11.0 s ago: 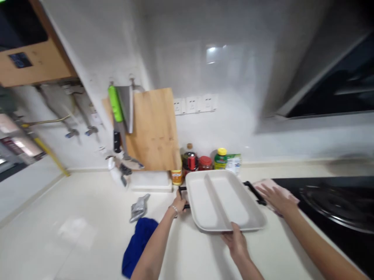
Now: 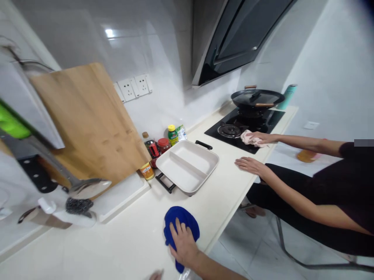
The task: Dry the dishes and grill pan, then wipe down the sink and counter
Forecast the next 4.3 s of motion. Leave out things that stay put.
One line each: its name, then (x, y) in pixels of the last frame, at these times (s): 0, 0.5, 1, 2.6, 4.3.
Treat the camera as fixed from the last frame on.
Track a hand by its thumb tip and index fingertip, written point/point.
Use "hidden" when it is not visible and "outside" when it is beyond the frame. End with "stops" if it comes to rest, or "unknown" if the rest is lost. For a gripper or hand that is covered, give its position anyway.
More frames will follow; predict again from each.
blue cloth: (181, 231) (172, 214) (137, 257) hidden outside
right hand: (174, 246)/(174, 223) (166, 221)/(170, 205) (131, 278)/(129, 252) unknown

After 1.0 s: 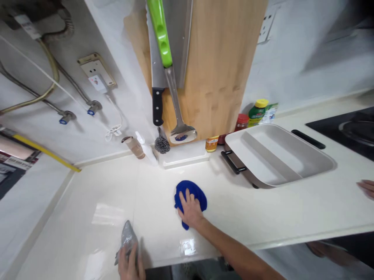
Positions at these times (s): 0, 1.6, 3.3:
blue cloth: (190, 201) outside (123, 270)
silver-gray scrubbing cloth: (127, 241) outside outside
left hand: (135, 256)/(133, 243) outside outside
right hand: (180, 210)/(180, 193) outside unknown

